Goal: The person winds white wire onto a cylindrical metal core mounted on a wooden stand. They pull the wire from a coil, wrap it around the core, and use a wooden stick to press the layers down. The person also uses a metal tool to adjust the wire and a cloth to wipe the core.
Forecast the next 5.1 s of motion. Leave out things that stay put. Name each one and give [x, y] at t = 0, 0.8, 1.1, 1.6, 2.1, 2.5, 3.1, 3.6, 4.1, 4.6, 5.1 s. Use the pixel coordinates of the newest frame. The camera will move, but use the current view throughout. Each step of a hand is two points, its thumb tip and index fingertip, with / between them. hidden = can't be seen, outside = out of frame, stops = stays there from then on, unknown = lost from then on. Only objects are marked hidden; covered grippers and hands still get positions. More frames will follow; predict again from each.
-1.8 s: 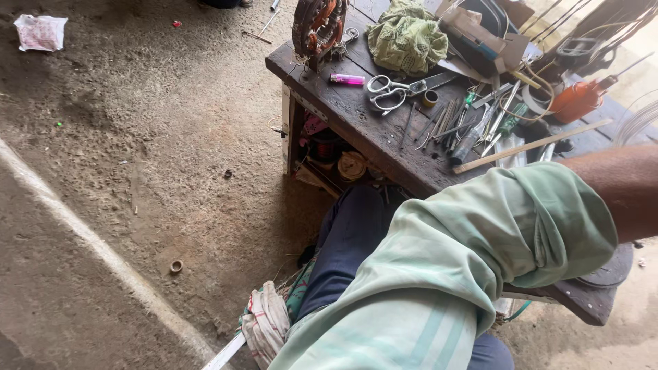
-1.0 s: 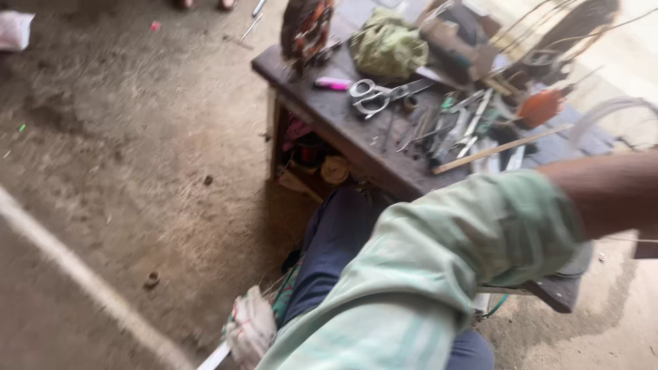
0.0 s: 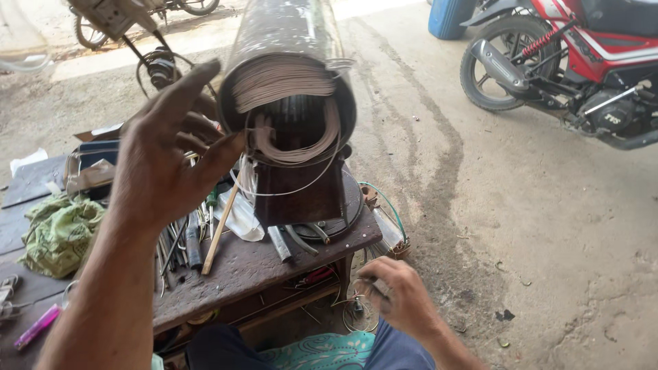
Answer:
long thin black strip: hidden hidden hidden hidden hidden [174, 244] [180, 269] [340, 264] [356, 245] [362, 261] [403, 234]
left hand: [246, 133]/[218, 63] [268, 118]/[221, 20] [268, 110]/[227, 52] [258, 95]/[223, 65] [253, 172]/[200, 105] [171, 265]/[157, 262] [189, 267]/[190, 264] [258, 249]/[244, 223] [278, 159]/[233, 139] [257, 160]/[251, 184] [244, 121]/[220, 77]
right hand: [355, 285]/[360, 279] [396, 113]/[400, 106] outside/[324, 3] outside/[293, 7] [416, 113]/[430, 90] [451, 264]/[452, 261] [354, 283]/[356, 255] [344, 272]/[358, 249] [380, 261]/[381, 241] [365, 268]/[363, 248] [424, 252]/[429, 233]

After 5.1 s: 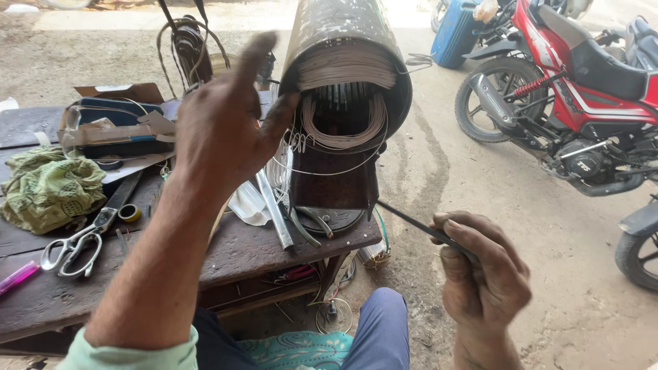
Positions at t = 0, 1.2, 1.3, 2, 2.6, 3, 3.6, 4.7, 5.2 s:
cylindrical metal motor core with white windings: [345, 72] [387, 69] [389, 68] [399, 66] [400, 67] [404, 65] [408, 63] [397, 70] [401, 80]
long thin black strip: [426, 229] [385, 147] [382, 147] [399, 140] [368, 144] [368, 143] hidden hidden hidden
left hand: [289, 101]/[275, 54] [337, 59]/[339, 20] [344, 57]/[344, 19] [361, 45]/[361, 9] [360, 53]/[359, 11] [363, 55]/[358, 14] [361, 61]/[359, 26] [353, 53]/[368, 13] [346, 55]/[359, 25]
right hand: [444, 248]/[451, 230] [388, 165]/[393, 158] [385, 171]/[387, 162] [406, 158]/[409, 150] [382, 177]/[369, 165] [376, 170]/[366, 160] [382, 153]/[369, 144] [372, 145]/[430, 65] [376, 125]/[434, 65]

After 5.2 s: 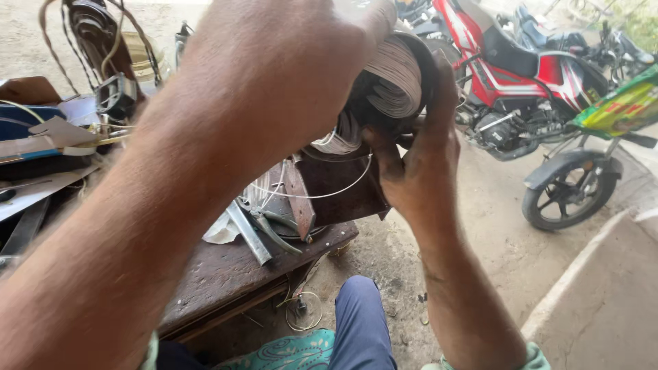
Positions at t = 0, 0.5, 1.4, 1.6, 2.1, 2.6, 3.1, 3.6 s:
cylindrical metal motor core with white windings: [380, 72] [331, 56] stops
pliers with dark green handles: [273, 228] [273, 228] [275, 228] [303, 238] [445, 280] [535, 323] [507, 314] [442, 233]
short flat dark metal rod: hidden hidden [41, 319] [42, 319] [6, 236] [487, 242] [475, 207] [464, 183]
right hand: [367, 124]/[439, 61] [398, 158]/[449, 124] [289, 246]/[305, 239] [319, 239]/[321, 243] [456, 294]/[435, 280] [437, 286]/[483, 280] [429, 281]/[476, 257] [413, 250]/[438, 236]

